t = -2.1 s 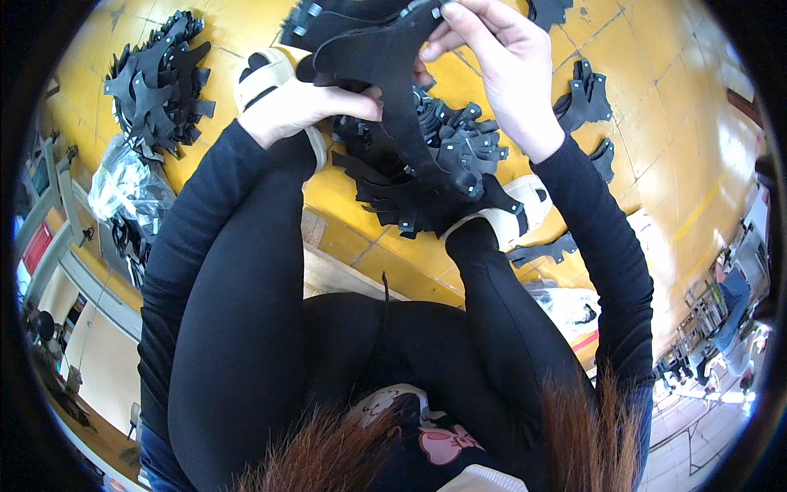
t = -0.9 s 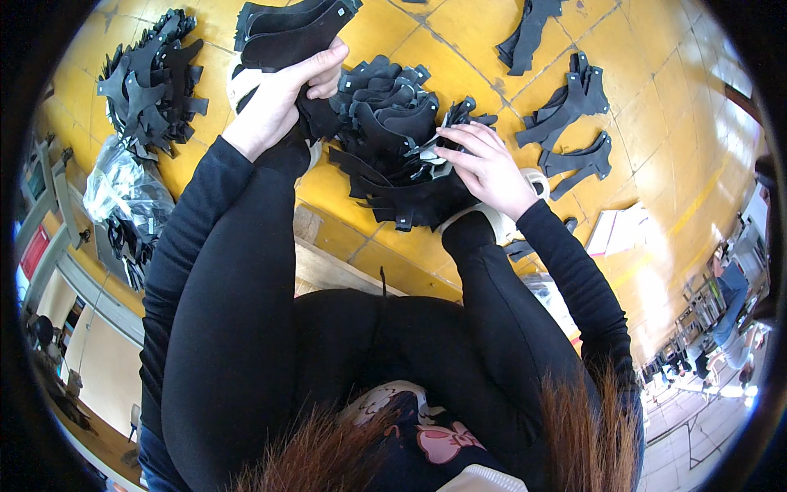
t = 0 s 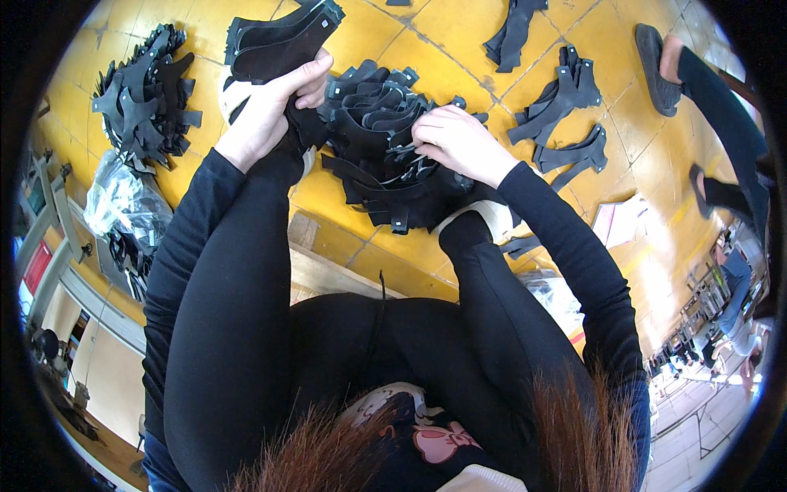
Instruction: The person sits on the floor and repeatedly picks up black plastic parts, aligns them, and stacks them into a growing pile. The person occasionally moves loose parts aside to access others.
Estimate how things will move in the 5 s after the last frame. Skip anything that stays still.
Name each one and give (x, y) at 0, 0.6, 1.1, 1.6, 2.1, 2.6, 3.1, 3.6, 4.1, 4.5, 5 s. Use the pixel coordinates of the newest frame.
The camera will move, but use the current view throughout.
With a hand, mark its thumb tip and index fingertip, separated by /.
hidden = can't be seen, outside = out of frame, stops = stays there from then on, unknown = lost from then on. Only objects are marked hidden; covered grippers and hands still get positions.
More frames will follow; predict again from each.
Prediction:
stack of black cut pieces: (280, 59) (280, 59) (272, 60) (277, 58) (274, 56) (281, 60) (286, 58) (280, 60) (285, 61) (279, 59) (302, 59)
black forked cut piece: (424, 166) (407, 182) (527, 197) (580, 171) (563, 288) (543, 235) (558, 230) stops
left hand: (329, 61)/(322, 75) (326, 61)/(322, 76) (314, 63)/(308, 75) (318, 62)/(312, 74) (314, 61)/(309, 73) (322, 67)/(320, 73) (332, 66)/(330, 73) (328, 65)/(326, 76) (330, 65)/(325, 78) (319, 68)/(314, 81) (339, 76)/(342, 88)
right hand: (420, 150)/(421, 144) (399, 192)/(399, 184) (518, 170)/(534, 158) (595, 164)/(599, 160) (567, 279)/(565, 271) (558, 225)/(564, 219) (421, 141)/(414, 116) (439, 171)/(430, 158) (413, 147)/(408, 123) (376, 143)/(382, 138) (415, 179)/(413, 170)

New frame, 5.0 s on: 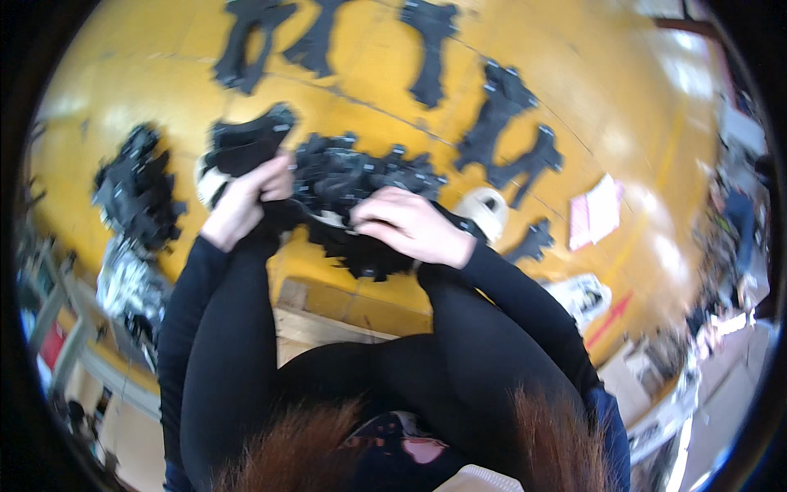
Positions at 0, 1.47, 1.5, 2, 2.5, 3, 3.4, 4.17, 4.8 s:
stack of black cut pieces: (251, 150) (233, 146) (235, 147) (245, 148) (248, 148) (247, 147) (248, 147) (248, 145) (236, 149)
black forked cut piece: hidden hidden hidden hidden hidden hidden (368, 239) (354, 248) (529, 246)
left hand: (283, 158)/(288, 167) (271, 142)/(266, 159) (272, 143)/(267, 160) (282, 149)/(268, 170) (284, 149)/(269, 170) (284, 149)/(272, 169) (283, 149)/(272, 169) (282, 147)/(271, 169) (266, 150)/(265, 158)
right hand: (362, 231)/(361, 223) (378, 187)/(373, 182) (381, 190)/(375, 185) (380, 192)/(374, 182) (385, 223)/(372, 195) (373, 203)/(370, 197) (374, 225)/(387, 217) (368, 264)/(375, 257) (542, 205)/(524, 214)

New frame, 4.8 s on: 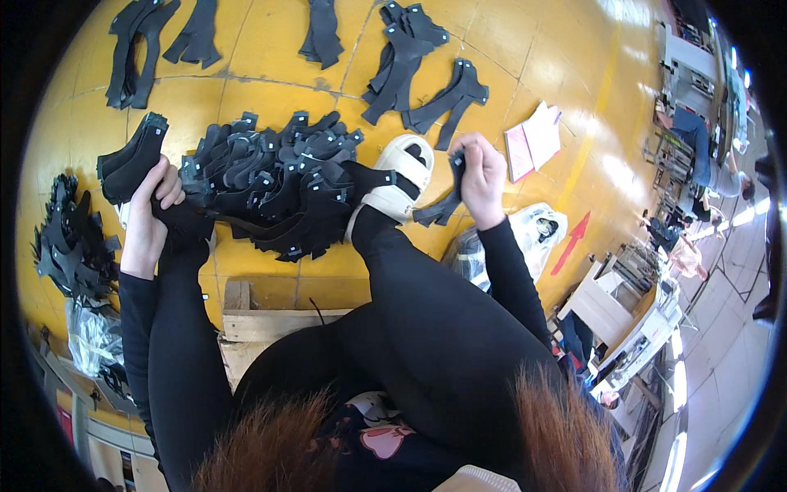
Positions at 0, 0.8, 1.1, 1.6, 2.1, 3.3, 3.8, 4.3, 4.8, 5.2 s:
stack of black cut pieces: (135, 170) (147, 162) (143, 165) (141, 170) (142, 170) (207, 135) (191, 147) (168, 142) (181, 145) (206, 163)
black forked cut piece: (453, 191) (403, 206) stops
black forked cut piece: hidden hidden hidden hidden (323, 164) (321, 152) (221, 144) (169, 138) (189, 138) hidden
black forked cut piece: hidden hidden hidden hidden hidden hidden hidden (315, 207) (315, 202) (220, 168)
left hand: (164, 160)/(165, 169) (177, 154)/(176, 167) (175, 152)/(172, 172) (177, 160)/(170, 184) (178, 161)/(168, 190) (249, 161)/(251, 147) (239, 195)/(247, 148) (213, 162)/(207, 139) (229, 172)/(231, 156) (258, 217)/(255, 173)
right hand: (469, 141)/(451, 154) (460, 137)/(461, 132) (330, 179)/(335, 168) (331, 195)/(337, 185) (328, 161)/(330, 152) (341, 142)/(325, 133) (244, 141)/(213, 123) (319, 152)/(321, 141) (330, 185)/(324, 180) (266, 146)/(254, 134)

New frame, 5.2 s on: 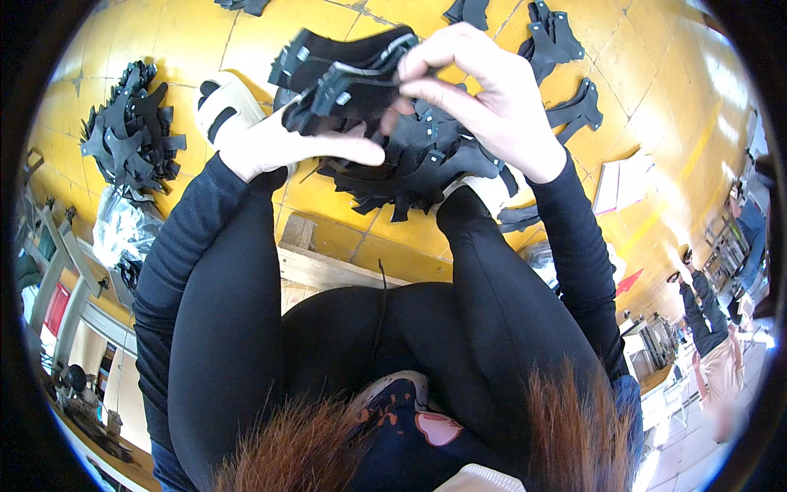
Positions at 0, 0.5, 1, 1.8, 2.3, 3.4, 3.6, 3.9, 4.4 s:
stack of black cut pieces: (332, 84) (295, 50) (301, 65) (306, 75) (301, 67) (310, 65) (310, 64) stops
black forked cut piece: (359, 92) (299, 47) (301, 71) (310, 79) (308, 71) (317, 66) (319, 65) (319, 64) (321, 58)
black forked cut piece: hidden (443, 128) (481, 135) (537, 60) stops
left hand: (375, 159)/(382, 113) (339, 87)/(344, 73) (352, 113)/(326, 102) (352, 123)/(355, 106) (342, 112)/(315, 102) (347, 113)/(330, 103) (347, 113)/(331, 102) (346, 112)/(334, 103) (352, 112)/(346, 98)
right hand: (418, 89)/(410, 72) (459, 146)/(460, 135) (486, 139)/(483, 130) (508, 80)/(504, 67) (459, 122)/(457, 111) (453, 189)/(451, 179) (438, 148)/(438, 138) (420, 138)/(423, 127) (400, 157)/(389, 137)

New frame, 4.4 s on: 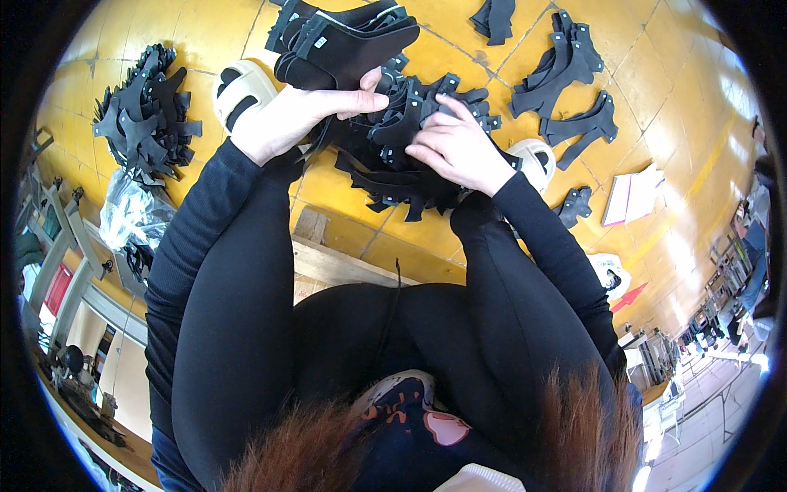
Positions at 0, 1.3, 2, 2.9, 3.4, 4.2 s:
left hand: (378, 108)/(374, 94) (376, 100)/(368, 89) (370, 101)/(374, 83) (375, 97)/(357, 90) stops
right hand: (419, 157)/(409, 137) (448, 165)/(463, 165) (453, 168)/(439, 136) (467, 152)/(490, 104) (469, 167)/(473, 127) (464, 169)/(468, 138)

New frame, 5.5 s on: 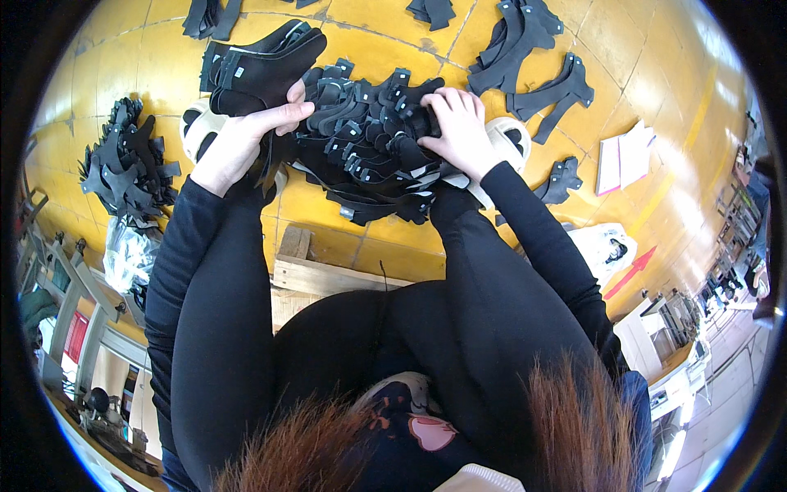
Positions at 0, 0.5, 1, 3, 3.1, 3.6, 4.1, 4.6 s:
right hand: (427, 133)/(426, 106) (440, 130)/(440, 105) (430, 142)/(446, 132) (441, 123)/(412, 85) (439, 127)/(408, 90) (420, 120)/(415, 98) (443, 114)/(437, 126) (433, 149)/(431, 140)

